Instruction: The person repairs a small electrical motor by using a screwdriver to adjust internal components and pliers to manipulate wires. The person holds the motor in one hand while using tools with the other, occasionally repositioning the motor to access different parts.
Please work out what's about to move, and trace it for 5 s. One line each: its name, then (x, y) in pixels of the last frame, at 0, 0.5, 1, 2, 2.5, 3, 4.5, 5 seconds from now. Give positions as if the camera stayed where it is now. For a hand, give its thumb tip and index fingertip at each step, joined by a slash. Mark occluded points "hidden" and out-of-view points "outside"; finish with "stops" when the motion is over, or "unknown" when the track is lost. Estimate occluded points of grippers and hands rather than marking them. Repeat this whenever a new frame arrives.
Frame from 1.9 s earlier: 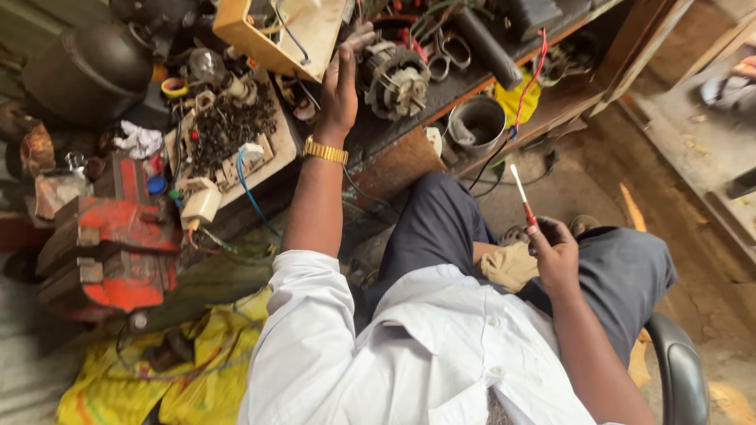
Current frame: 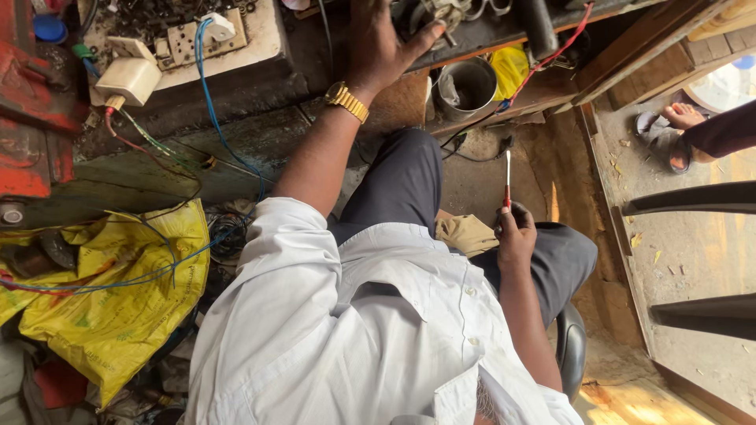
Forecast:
red-handled screwdriver: (508, 191) (491, 176) (456, 166) (469, 174) (466, 176) (460, 179) stops
right hand: (504, 205)/(508, 200) (489, 190)/(492, 186) (459, 180)/(461, 178) (469, 190)/(473, 188) (470, 193)/(472, 191) (462, 194)/(465, 192) stops

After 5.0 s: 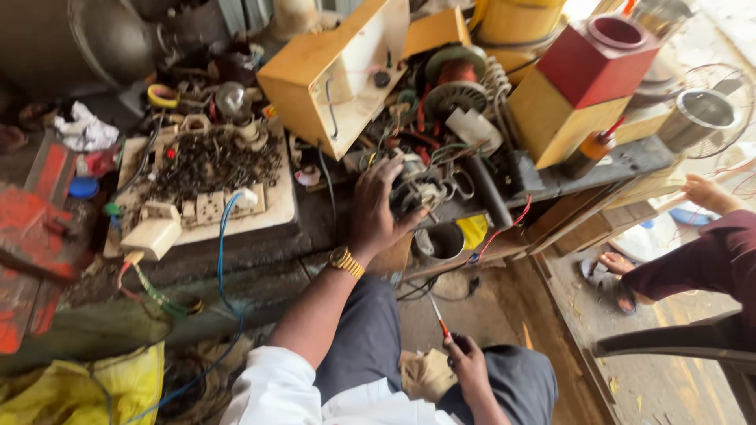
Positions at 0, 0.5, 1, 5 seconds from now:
red-handled screwdriver: (442, 323) (448, 298) (444, 276) (448, 259)
left hand: (426, 209)/(398, 165) (422, 210)/(400, 165) (414, 187)/(411, 158) unknown
right hand: (445, 337)/(444, 337) (461, 333)/(466, 315) (452, 301)/(458, 285) (461, 284)/(465, 271)

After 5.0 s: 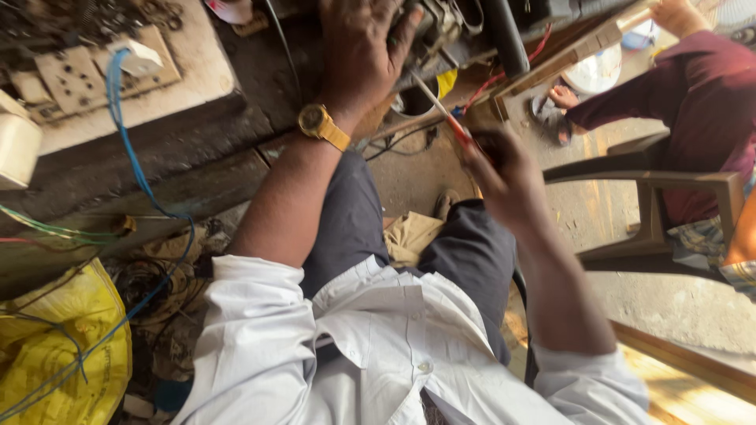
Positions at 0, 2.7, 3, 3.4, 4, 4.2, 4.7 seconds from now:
small electric motor with wires: hidden (428, 14) (429, 21) (441, 16) outside (422, 10) (423, 18)
combination pliers with red and black handles: hidden hidden (519, 182) (524, 185) (535, 30) (498, 28) (557, 23)
right hand: (472, 155)/(475, 138) (686, 70)/(739, 9) (497, 213)/(501, 193) (501, 221)/(524, 187) (535, 85)/(578, 6) (511, 84)/outside (525, 66)/outside

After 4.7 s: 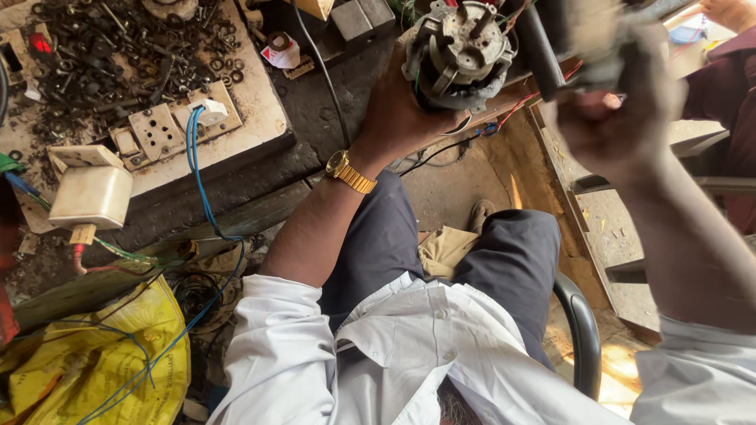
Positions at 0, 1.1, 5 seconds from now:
combination pliers with red and black handles: (594, 59) (545, 29) (561, 122)
right hand: (562, 98)/(592, 35) (586, 67)/(581, 12) (590, 148)/(613, 120)

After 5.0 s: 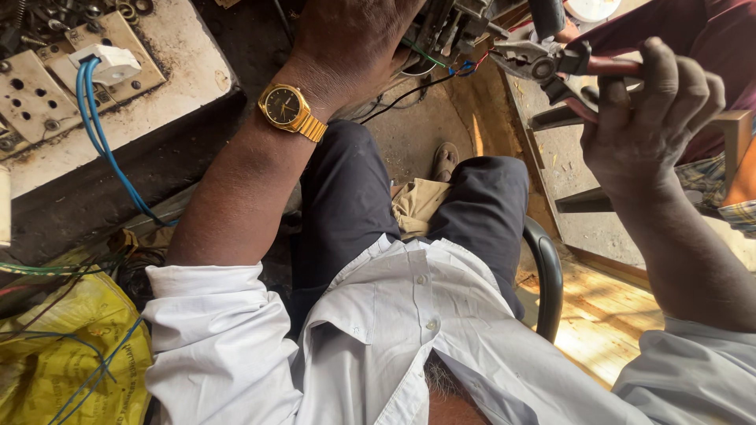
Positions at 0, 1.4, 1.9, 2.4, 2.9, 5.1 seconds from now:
small electric motor with wires: hidden hidden hidden (436, 25) outside hidden
combination pliers with red and black handles: (561, 65) (569, 55) (556, 76) (506, 118) (457, 168) (515, 202)
right hand: (592, 96)/(621, 62) (593, 95)/(636, 49) (584, 136)/(582, 115) (521, 165)/(519, 148) (453, 193)/(440, 180) (500, 217)/(490, 209)

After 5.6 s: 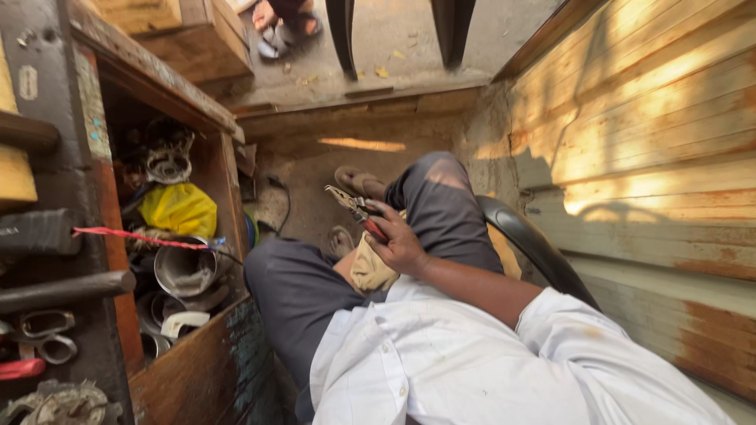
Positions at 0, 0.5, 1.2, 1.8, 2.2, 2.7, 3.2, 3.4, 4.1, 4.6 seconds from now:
small electric motor with wires: hidden outside outside (322, 237) (327, 206) (321, 180) (322, 169) (323, 167) (341, 171) (379, 165)
combination pliers with red and black handles: (361, 214) (335, 237) (337, 249) (506, 243) (572, 286) (384, 202) (377, 192) (416, 212) (382, 204) (454, 217)
right hand: (367, 240)/(364, 221) (359, 263)/(346, 244) (362, 273)/(351, 255) (487, 272)/(493, 267) (499, 279)/(533, 269) (385, 240)/(394, 213) (383, 226)/(391, 189) (397, 225)/(396, 203) (388, 225)/(395, 189) (438, 244)/(463, 204)

